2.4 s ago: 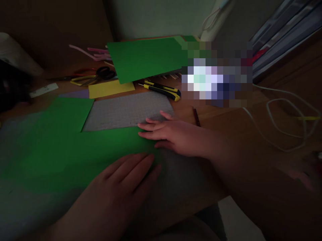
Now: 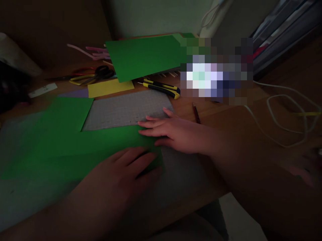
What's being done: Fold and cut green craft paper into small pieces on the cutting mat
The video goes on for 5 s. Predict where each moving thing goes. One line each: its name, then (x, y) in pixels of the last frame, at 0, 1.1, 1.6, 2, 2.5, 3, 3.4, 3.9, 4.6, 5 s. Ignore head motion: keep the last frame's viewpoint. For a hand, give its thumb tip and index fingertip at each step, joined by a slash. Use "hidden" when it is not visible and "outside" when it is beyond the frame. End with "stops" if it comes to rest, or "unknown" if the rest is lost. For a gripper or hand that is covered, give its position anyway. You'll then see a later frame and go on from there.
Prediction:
green craft paper sheet: (104, 152) (104, 152) (104, 152) (104, 153) (104, 152) (104, 152) (108, 153) (113, 154) stops
left hand: (145, 176)/(162, 172) (145, 178)/(161, 173) (145, 178)/(161, 173) (144, 177)/(161, 173) (145, 176)/(161, 173) (144, 181)/(161, 173) (145, 198)/(162, 186) (157, 219)/(170, 192) (145, 214)/(159, 188) (113, 220)/(135, 184)

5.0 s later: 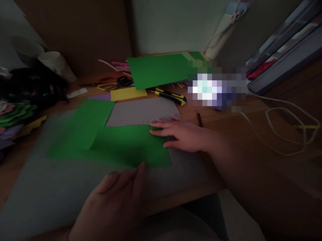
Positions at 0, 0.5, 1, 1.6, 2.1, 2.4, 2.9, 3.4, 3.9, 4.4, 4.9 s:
green craft paper sheet: (131, 145) (131, 147) (132, 147) (130, 145) (125, 144) (124, 142) (124, 142) (123, 142) (123, 142) (131, 145) (130, 146)
left hand: (129, 192)/(147, 169) (93, 192)/(109, 174) (90, 178)/(97, 159) (155, 181)/(173, 166) (157, 154)/(156, 149) (160, 148)/(155, 146) (160, 144)/(156, 148) (161, 144)/(156, 147) (161, 144)/(157, 147) (160, 164)/(163, 168) (163, 192)/(163, 181)

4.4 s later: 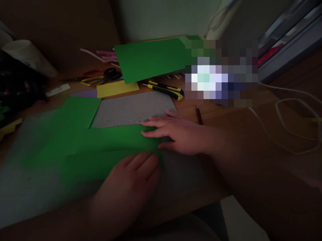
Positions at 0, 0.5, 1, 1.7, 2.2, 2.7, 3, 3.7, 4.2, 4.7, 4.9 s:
left hand: (153, 172)/(157, 175) (157, 204)/(158, 188) (147, 195)/(155, 186) (149, 189)/(159, 181) (148, 187)/(154, 183) (131, 191)/(141, 184) (114, 195)/(131, 183) (74, 199)/(95, 188) (34, 201)/(75, 188) unknown

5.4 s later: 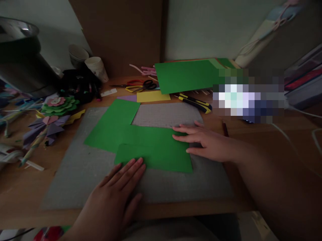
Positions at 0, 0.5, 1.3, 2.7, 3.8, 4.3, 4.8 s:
green craft paper sheet: (155, 147) (154, 148) (152, 195) (145, 166) (139, 148) (138, 171) (141, 175)
left hand: (139, 194)/(147, 168) (122, 167)/(126, 154) (120, 144)/(112, 140) (125, 134)/(123, 141) (114, 125)/(114, 121) (148, 142)/(149, 145) (112, 155)/(110, 157)
right hand: (187, 149)/(172, 137) (175, 162)/(165, 146) (177, 150)/(164, 151) (161, 144)/(161, 145) (156, 132)/(158, 134) (156, 142)/(158, 145) (158, 140)/(164, 144)

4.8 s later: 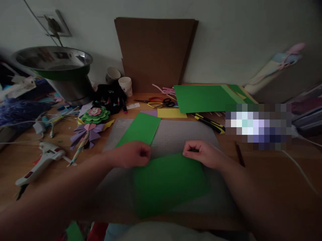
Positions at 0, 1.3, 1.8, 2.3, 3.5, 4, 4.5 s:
green craft paper sheet: (170, 182) (172, 183) (173, 169) (179, 182) (165, 153) (168, 159) (169, 174)
left hand: (145, 162)/(144, 164) (133, 169)/(130, 171) (132, 156)/(129, 159) (164, 149)/(168, 138) (147, 139)/(145, 139) (144, 141)/(143, 141) (152, 163)/(151, 161)
right hand: (183, 153)/(188, 158) (186, 154)/(190, 158) (191, 148)/(195, 152) (194, 135)/(175, 152) (188, 144)/(181, 138) (189, 143)/(185, 139) (187, 157)/(187, 163)

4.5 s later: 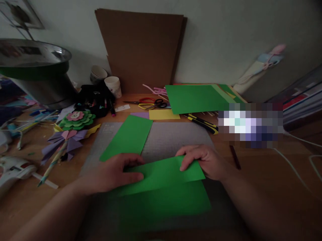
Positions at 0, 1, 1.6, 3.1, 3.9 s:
green craft paper sheet: (162, 187) (157, 206) (154, 200) (157, 203) (171, 175)
left hand: (143, 176)/(143, 172) (144, 180)/(141, 184) (142, 176)/(134, 183) (165, 163)/(165, 167) (125, 171)/(121, 175)
right hand: (182, 165)/(182, 172) (151, 180)/(148, 182) (187, 163)/(191, 164) (169, 159)/(173, 163) (188, 139)/(191, 144)

